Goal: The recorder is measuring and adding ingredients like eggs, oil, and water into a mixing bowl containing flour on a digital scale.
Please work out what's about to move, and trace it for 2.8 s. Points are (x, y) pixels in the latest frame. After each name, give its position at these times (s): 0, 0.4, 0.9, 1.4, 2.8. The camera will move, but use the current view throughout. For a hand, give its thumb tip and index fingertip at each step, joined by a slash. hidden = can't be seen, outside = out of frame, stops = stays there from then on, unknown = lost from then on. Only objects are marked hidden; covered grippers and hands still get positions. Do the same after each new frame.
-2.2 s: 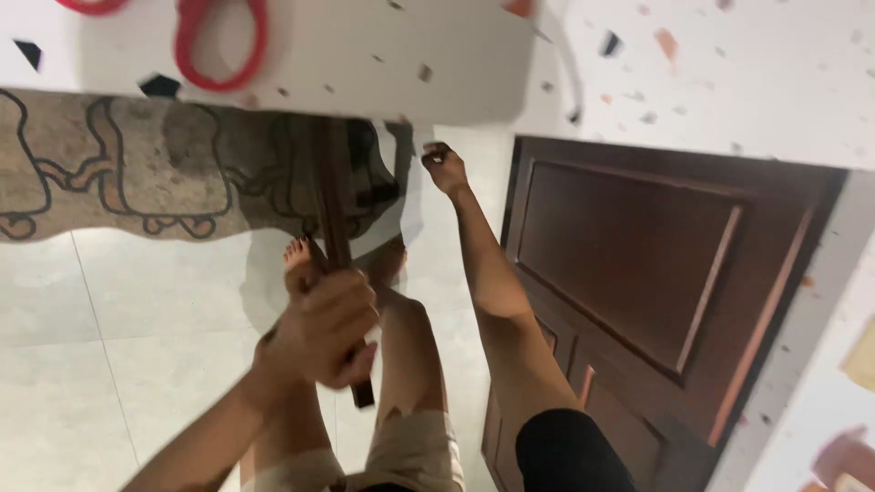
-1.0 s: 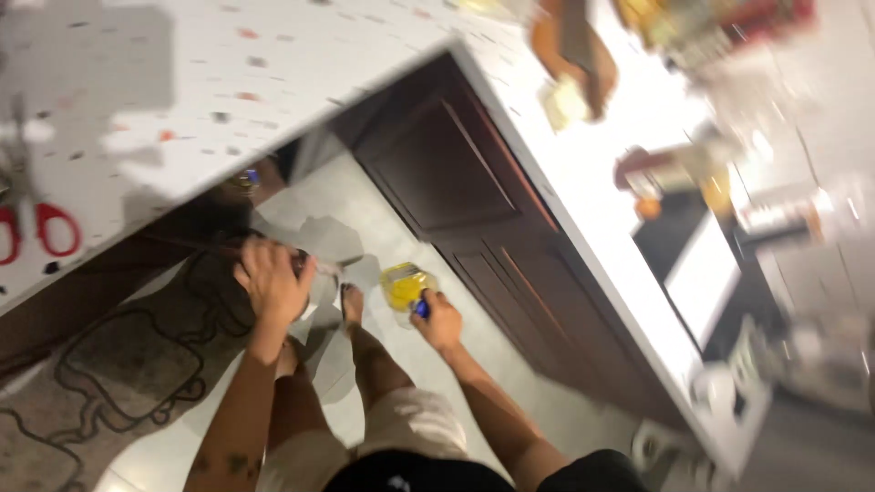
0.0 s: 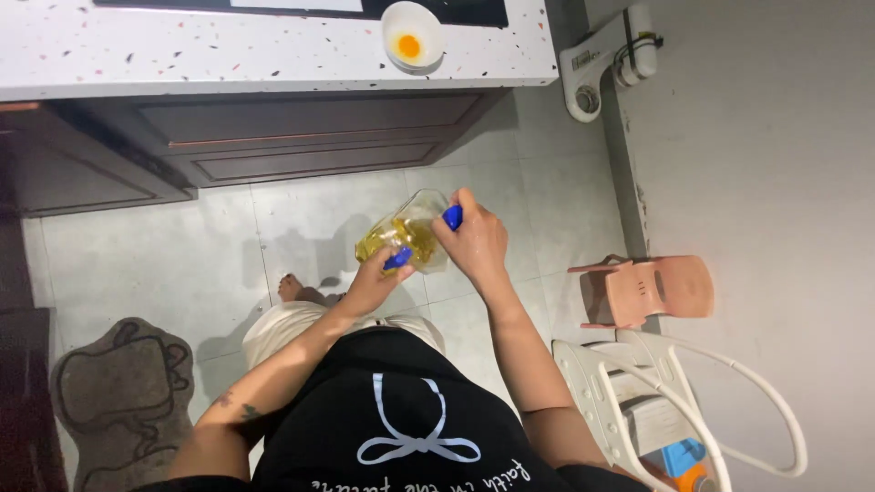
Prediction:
cooking oil bottle with blue cap: (406, 239) (422, 199) (353, 77) (322, 43) outside
left hand: (411, 269)/(405, 258) (421, 222)/(414, 214) (354, 129)/(342, 120) (319, 72)/(303, 71) outside
right hand: (436, 217)/(454, 206) (488, 188)/(504, 183) (421, 72)/(444, 56) (481, 32)/(483, 1) (476, 28)/outside

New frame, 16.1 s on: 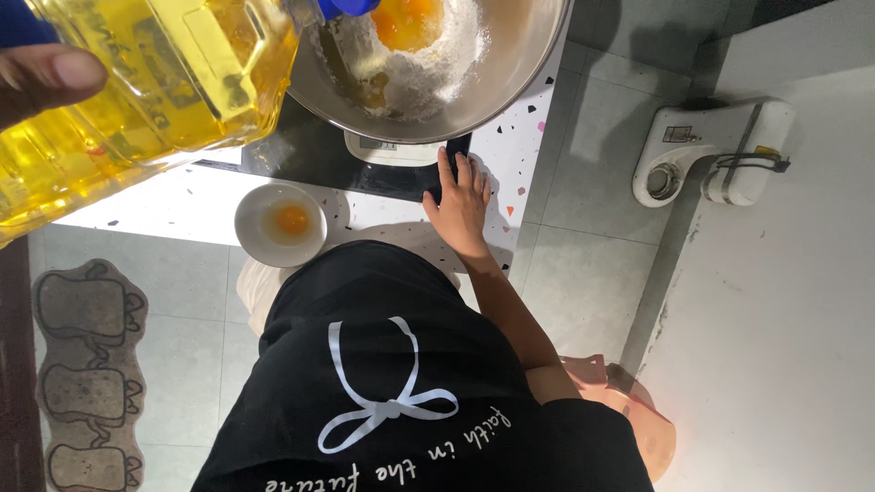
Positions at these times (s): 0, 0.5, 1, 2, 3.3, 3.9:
right hand: (427, 196)/(443, 150) (430, 194)/(443, 148) (361, 267)/(337, 211) outside outside outside

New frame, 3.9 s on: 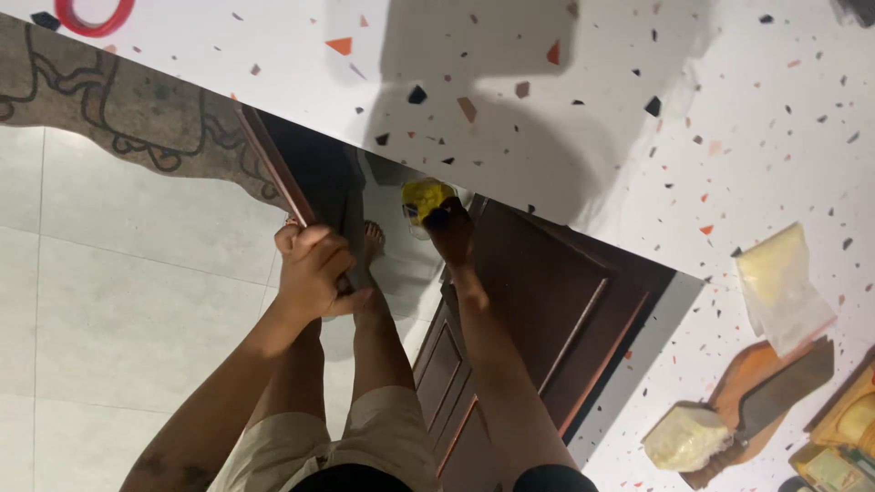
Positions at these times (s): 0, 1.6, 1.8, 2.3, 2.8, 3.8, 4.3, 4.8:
left hand: (368, 295)/(351, 260) outside unknown
right hand: (427, 215)/(437, 210) (382, 206)/(380, 192) outside unknown

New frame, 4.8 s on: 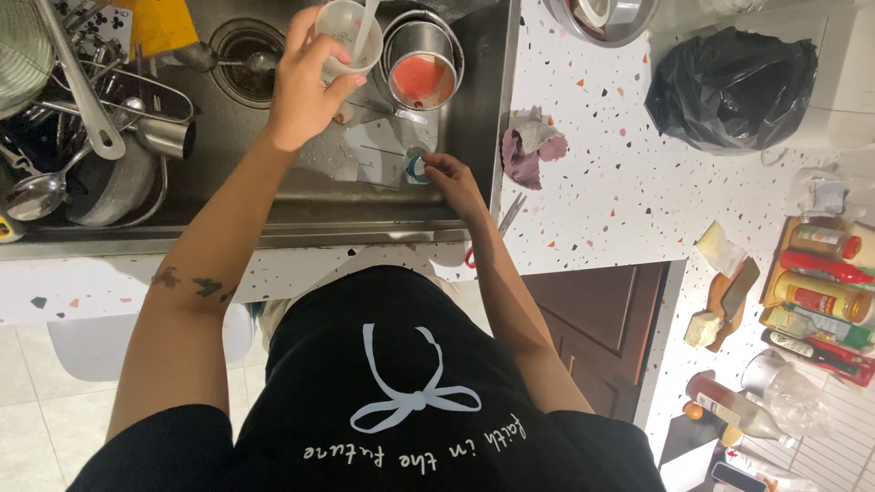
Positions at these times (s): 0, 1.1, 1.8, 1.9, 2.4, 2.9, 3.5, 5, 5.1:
translucent plastic cup: (344, 41) (343, 49) (344, 56) (343, 57) (341, 63) (349, 109) (550, 399) outside outside
left hand: (362, 81)/(341, 62) (357, 86)/(330, 69) (355, 91)/(330, 73) (355, 92)/(330, 75) (353, 99)/(327, 80) (361, 146)/(335, 135) (544, 426)/(555, 420) outside outside
right hand: (427, 168)/(422, 158) (418, 185)/(410, 176) (414, 110)/(408, 93) (407, 76)/(400, 57) outside (386, 100)/(374, 55) (502, 398)/(548, 359) outside outside

